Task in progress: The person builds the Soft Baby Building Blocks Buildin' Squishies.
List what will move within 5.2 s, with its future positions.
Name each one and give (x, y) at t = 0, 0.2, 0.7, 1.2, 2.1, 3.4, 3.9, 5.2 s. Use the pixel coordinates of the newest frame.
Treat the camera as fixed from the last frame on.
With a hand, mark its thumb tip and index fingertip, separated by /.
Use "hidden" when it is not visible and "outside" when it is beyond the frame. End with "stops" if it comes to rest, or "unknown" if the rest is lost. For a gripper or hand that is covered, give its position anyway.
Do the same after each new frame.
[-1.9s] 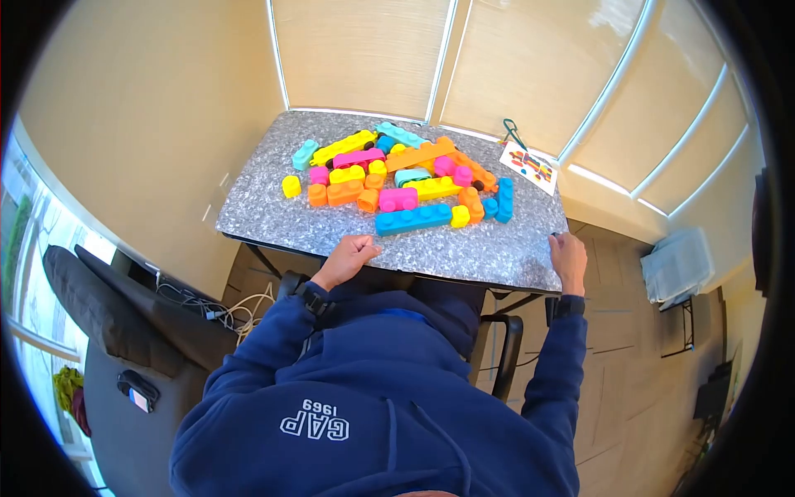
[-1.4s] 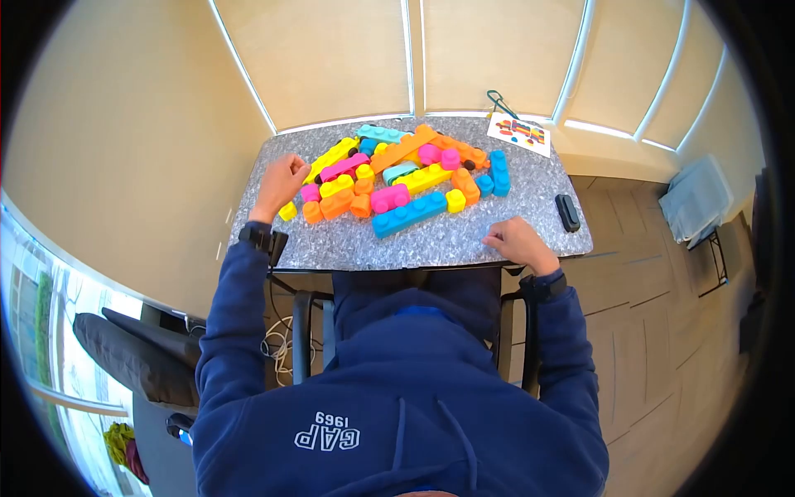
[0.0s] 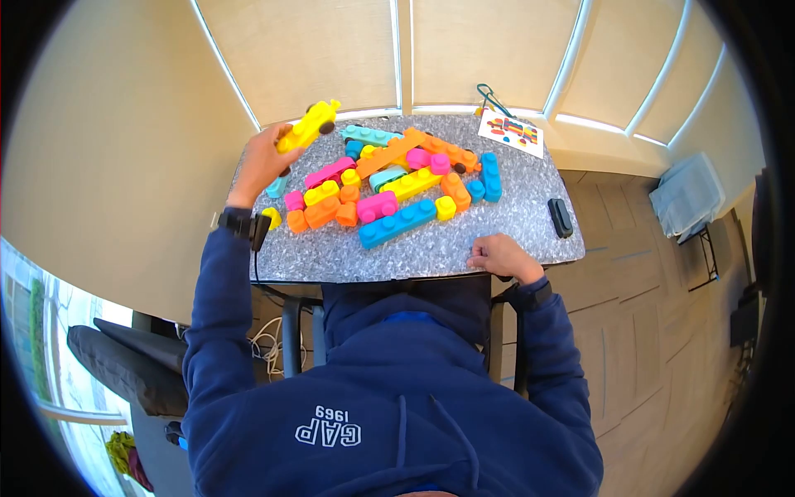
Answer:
yellow wheeled base block: (307, 127) (315, 191) (313, 251) (322, 248) (329, 243) (333, 241) (322, 244) (319, 243)
light blue wheeled base block: (371, 134) (371, 134) (371, 134) (371, 134) (356, 130) (365, 179) (400, 236) (396, 231)
long blue block: (397, 224) (397, 224) (388, 227) (382, 213) (388, 210) stops
left hand: (302, 145)/(292, 127) (301, 210)/(295, 185) (302, 267)/(297, 245) (311, 262)/(305, 238) (320, 260)/(312, 237) (321, 250)/(324, 228) (351, 245)/(350, 224) (360, 246)/(355, 229)
right hand: (467, 260)/(479, 256) (463, 255)/(472, 251) (405, 229)/(409, 208) (396, 216)/(401, 197) (377, 130)/(381, 117) (403, 196)/(386, 167) (425, 248)/(413, 221) (455, 159)/(452, 141)

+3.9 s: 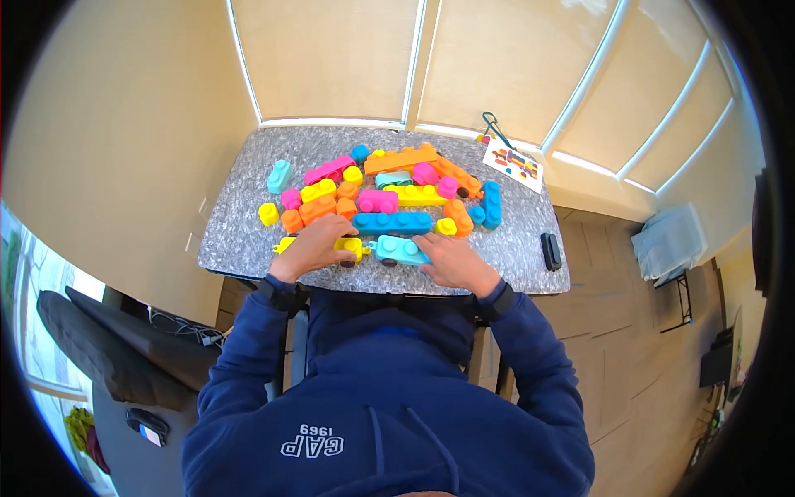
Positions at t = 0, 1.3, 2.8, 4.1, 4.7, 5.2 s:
yellow wheeled base block: (323, 248) (329, 225) (328, 242) (332, 241) (349, 234) (349, 234)
orange wheeled base block: (457, 176) (452, 171) (489, 262) (481, 254) stops
left hand: (352, 254)/(353, 232) (361, 255)/(358, 238) (353, 256)/(353, 238) (329, 261)/(328, 227) (327, 209)/(319, 192) (380, 168)/(383, 149)
right hand: (424, 265)/(417, 238) (460, 183)/(459, 164) (506, 280)/(501, 250) (495, 269)/(490, 243) (496, 272)/(498, 247) (501, 268)/(501, 246)

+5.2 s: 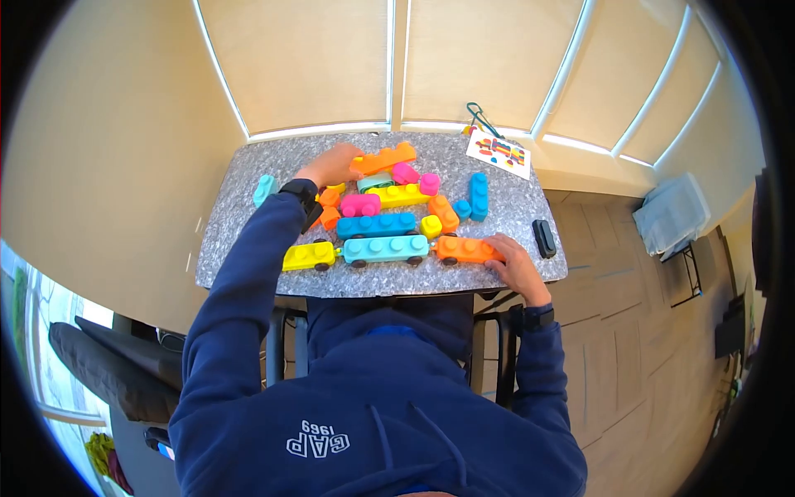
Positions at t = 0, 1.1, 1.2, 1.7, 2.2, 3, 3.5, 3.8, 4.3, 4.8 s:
orange wheeled base block: (470, 250) (492, 250) stops
long orange block: (384, 158) (386, 220) (389, 231) (390, 240) (387, 242) stops
yellow three-stud block: (361, 159) (361, 159) (361, 159) (361, 159) (361, 159) (361, 159) (361, 159) (361, 159) (379, 162) (377, 144)
left hand: (359, 173)/(361, 153) (364, 234)/(376, 208) (364, 243)/(376, 218) (366, 253)/(374, 222) (352, 248)/(351, 231) (351, 246)/(350, 229) (352, 247)/(351, 229) (341, 192)/(338, 182) (359, 167)/(367, 151) (353, 154)/(359, 138)
right hand: (490, 261)/(488, 239) (434, 239)/(434, 201) (424, 245)/(422, 207) (422, 248)/(416, 222) (424, 247)/(420, 224) (423, 247)/(419, 226) (422, 247)/(419, 226) (427, 245)/(426, 221) (429, 247)/(428, 226) (434, 246)/(432, 227)

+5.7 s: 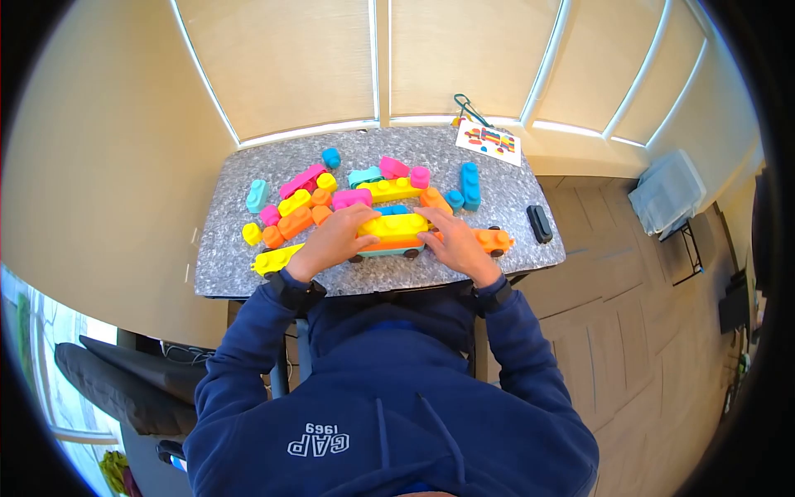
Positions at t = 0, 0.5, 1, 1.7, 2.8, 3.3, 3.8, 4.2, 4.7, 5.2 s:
small blue one-stud block: (330, 158) (330, 158) (333, 157) (334, 151) (347, 230) (349, 230) (346, 238) stops
pink two-stud block: (352, 199) (352, 199) (352, 199) (352, 199) (352, 199) (352, 199) (352, 199) (352, 197) (352, 215) (354, 224)
left hand: (374, 237)/(376, 211) (371, 236)/(373, 214) (339, 154)/(336, 148) (332, 156)/(330, 141) (346, 236)/(349, 218) (347, 238)/(349, 220) (343, 199)/(342, 182) (347, 207)/(349, 185) (342, 219)/(346, 202) (347, 216)/(353, 210)

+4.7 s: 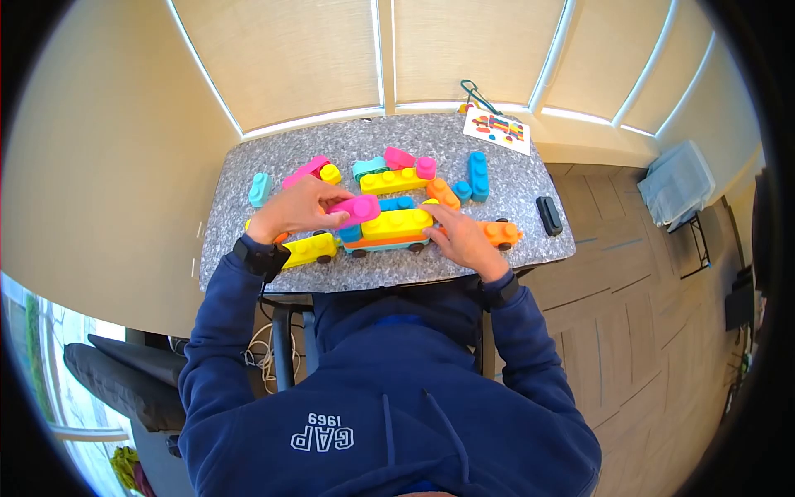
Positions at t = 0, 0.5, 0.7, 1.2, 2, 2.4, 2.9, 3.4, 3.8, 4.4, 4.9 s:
pink two-stud block: (355, 210) (358, 219) (358, 220) (362, 219) (357, 221) (357, 221) (357, 221) (358, 220) (356, 220) (353, 224) (346, 231)
pink two-stud block: (399, 158) (399, 158) (399, 158) (399, 158) (399, 158) (398, 155) (415, 185) (407, 212) (406, 214) (398, 217) (392, 217)
left hand: (345, 215)/(349, 197) (350, 211)/(357, 204) (354, 216)/(357, 204) (372, 229)/(370, 205) (390, 160)/(399, 138) (391, 165)/(400, 147) (406, 179)/(404, 173) (363, 229)/(361, 198) (363, 228)/(361, 204) (364, 228)/(363, 204) (339, 210)/(344, 200)
right hand: (427, 229)/(424, 203) (427, 229)/(423, 203) (427, 228)/(424, 203) (427, 229)/(422, 203) (426, 228)/(422, 202) (427, 228)/(422, 202) (429, 201)/(427, 169) (423, 221)/(410, 199) (423, 223)/(408, 201) (410, 225)/(395, 195) (410, 223)/(392, 199)

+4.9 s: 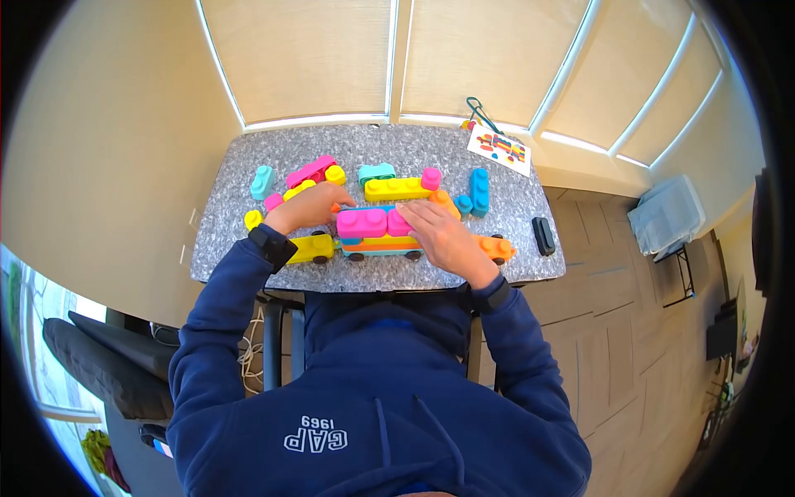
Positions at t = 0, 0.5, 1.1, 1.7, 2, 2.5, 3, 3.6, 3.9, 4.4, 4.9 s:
long blue block: (370, 207) (375, 204) (397, 191) (391, 209) (394, 212) stops
small orange one-stud block: hidden hidden hidden hidden hidden hidden hidden (328, 209) (324, 186) (342, 200) (347, 201)
left hand: (344, 211)/(349, 201) (344, 211)/(352, 196) (355, 201)/(361, 173) (350, 216)/(355, 190) (349, 216)/(355, 194) (348, 215)/(353, 196) (348, 213)/(353, 196) (326, 211)/(339, 197) (323, 198)/(326, 177) (339, 215)/(348, 184) (351, 210)/(353, 188)
right hand: (416, 230)/(401, 205) (413, 226)/(408, 196) (431, 198)/(436, 167) (425, 216)/(429, 187) (427, 218)/(431, 190) stops

